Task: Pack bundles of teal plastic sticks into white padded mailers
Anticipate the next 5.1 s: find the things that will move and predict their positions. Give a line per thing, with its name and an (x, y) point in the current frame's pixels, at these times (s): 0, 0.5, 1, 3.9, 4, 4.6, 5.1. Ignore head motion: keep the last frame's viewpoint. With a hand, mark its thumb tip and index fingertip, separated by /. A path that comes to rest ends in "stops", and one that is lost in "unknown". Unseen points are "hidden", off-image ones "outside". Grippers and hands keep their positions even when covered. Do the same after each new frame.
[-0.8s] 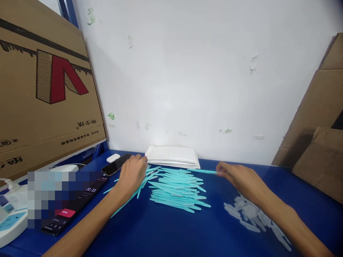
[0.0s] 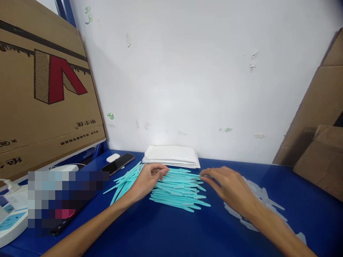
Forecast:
translucent plastic cap: hidden hidden hidden (228, 171) (228, 171) (226, 171) (211, 167)
left hand: (170, 169)/(170, 172) (170, 171)/(169, 174) (172, 181)/(176, 172) (165, 186)/(176, 176) (166, 187)/(176, 177) (167, 185)/(175, 178) (166, 184)/(175, 179)

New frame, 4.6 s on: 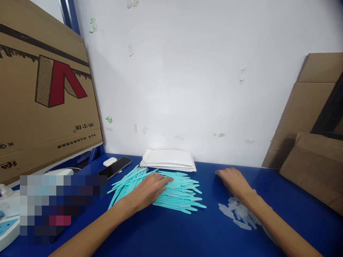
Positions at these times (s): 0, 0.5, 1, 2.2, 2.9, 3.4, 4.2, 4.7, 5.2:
teal plastic stick: hidden hidden (174, 181) (170, 182) (136, 173) hidden hidden hidden hidden
translucent plastic cap: (220, 173) (207, 170) (193, 182) (184, 183) hidden hidden hidden hidden hidden
translucent plastic cap: hidden hidden hidden hidden hidden hidden (230, 182) (206, 173) (196, 178)
left hand: (165, 188)/(173, 180) (165, 187)/(173, 181) (163, 186)/(177, 177) (168, 184)/(177, 172) (138, 170)/(142, 162) (167, 189)/(172, 184) (166, 186)/(173, 183) (160, 179)/(171, 177) (161, 180)/(172, 178)
right hand: (226, 174)/(221, 179) (209, 171)/(205, 169) (195, 184)/(192, 182) (189, 190)/(183, 182) (195, 186)/(187, 180) (200, 182)/(193, 178) (233, 184)/(234, 186) (208, 174)/(202, 171) (197, 181)/(192, 179)

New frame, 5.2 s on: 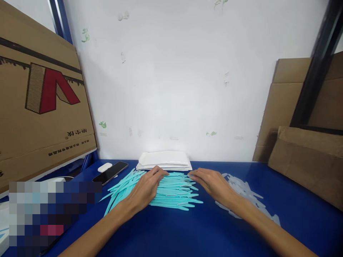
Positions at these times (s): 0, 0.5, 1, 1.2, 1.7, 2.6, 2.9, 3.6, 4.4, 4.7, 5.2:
teal plastic stick: (171, 174) (172, 173) (172, 174) (172, 175) (173, 174) (173, 175) (172, 179) (124, 178) hidden hidden hidden
translucent plastic cap: (192, 174) (192, 173) (195, 172) (195, 173) (192, 175) (190, 176) (187, 180) hidden hidden hidden hidden
left hand: (158, 179)/(169, 176) (161, 177)/(169, 176) (162, 178)/(170, 176) (162, 178)/(170, 176) (161, 176)/(168, 175) (162, 178)/(170, 177) (165, 181)/(173, 179) (127, 173)/(130, 176) (165, 195)/(172, 190) (165, 190)/(176, 185) (156, 186)/(179, 178)
right hand: (193, 177)/(188, 176) (194, 176)/(191, 173) (195, 172)/(191, 165) (196, 173)/(190, 169) (196, 176)/(191, 173) (194, 177)/(190, 177) (190, 182)/(186, 180) (199, 171)/(193, 168) (203, 172)/(198, 171) (222, 198)/(220, 194) (217, 198)/(219, 197)

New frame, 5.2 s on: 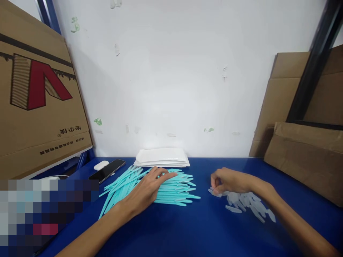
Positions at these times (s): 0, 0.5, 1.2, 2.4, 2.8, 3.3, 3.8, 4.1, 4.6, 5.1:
teal plastic stick: (170, 175) (171, 173) (171, 174) (171, 176) (167, 183) (167, 182) (127, 175) (129, 176) hidden hidden
translucent plastic cap: (214, 192) (192, 176) (187, 175) (185, 176) (180, 184) (181, 182) hidden hidden hidden hidden
translucent plastic cap: hidden hidden hidden hidden hidden hidden (211, 188) (211, 188) (212, 188) (200, 176)
left hand: (153, 183)/(177, 174) (164, 179)/(171, 168) (166, 181)/(174, 171) (167, 182)/(175, 172) (169, 186)/(177, 177) (169, 187)/(178, 177) (127, 169)/(137, 156) (129, 173)/(139, 162) (165, 191)/(170, 188) (165, 188)/(169, 193)
right hand: (214, 193)/(216, 192) (193, 176)/(190, 177) (189, 176)/(183, 174) (186, 177)/(184, 177) (181, 185)/(179, 184) (182, 184)/(180, 181) (201, 166)/(195, 159) (201, 167)/(196, 164) (214, 186)/(214, 185) (203, 178)/(205, 182)

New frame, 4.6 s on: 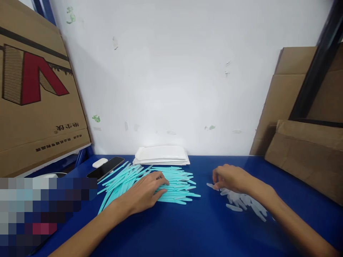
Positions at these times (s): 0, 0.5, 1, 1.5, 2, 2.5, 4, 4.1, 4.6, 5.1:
teal plastic stick: hidden (169, 182) (171, 176) (172, 179) (169, 180) (132, 171) hidden hidden hidden hidden
translucent plastic cap: (212, 186) (200, 175) (189, 175) (186, 179) (183, 180) hidden hidden hidden hidden hidden
translucent plastic cap: (234, 208) (234, 208) (234, 208) hidden hidden hidden (235, 214) (225, 206) (195, 176) (195, 174)
left hand: (165, 190)/(169, 187) (164, 187)/(169, 191) (163, 180)/(170, 178) (165, 182)/(173, 179) (167, 184)/(175, 178) (134, 164)/(139, 166) (163, 187)/(164, 191) (164, 185)/(164, 190) (158, 174)/(161, 176) (157, 175)/(160, 175)
right hand: (214, 185)/(215, 184) (203, 177)/(205, 181) (193, 175)/(189, 174) (189, 182)/(183, 180) (188, 184)/(181, 182) (193, 171)/(186, 167) (226, 212)/(226, 211) (220, 204)/(219, 204) (195, 178)/(192, 176) (196, 175)/(193, 174)

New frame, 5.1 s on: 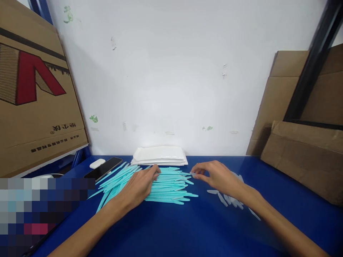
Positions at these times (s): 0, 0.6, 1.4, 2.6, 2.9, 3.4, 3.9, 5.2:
teal plastic stick: (167, 173) (168, 173) (170, 178) (126, 173) hidden hidden hidden hidden
translucent plastic cap: (193, 174) (191, 175) (185, 178) hidden hidden hidden hidden hidden
teal plastic stick: hidden hidden hidden hidden hidden hidden (167, 179) (170, 172)
translucent plastic cap: (213, 191) (213, 191) (213, 191) (213, 191) (213, 191) (211, 191) (194, 176) (189, 171)
left hand: (155, 176)/(159, 176) (157, 176)/(160, 176) (159, 183)/(168, 176) (134, 163)/(132, 166) (160, 179)/(161, 178) (161, 184)/(162, 184) (161, 183)/(162, 186) (160, 176)/(161, 178)
right hand: (194, 175)/(191, 174) (194, 176)/(189, 175) (189, 179)/(183, 178) (196, 171)/(191, 171) (207, 184)/(206, 182) (209, 188)/(211, 191) (196, 176)/(190, 174) (192, 174)/(186, 169)

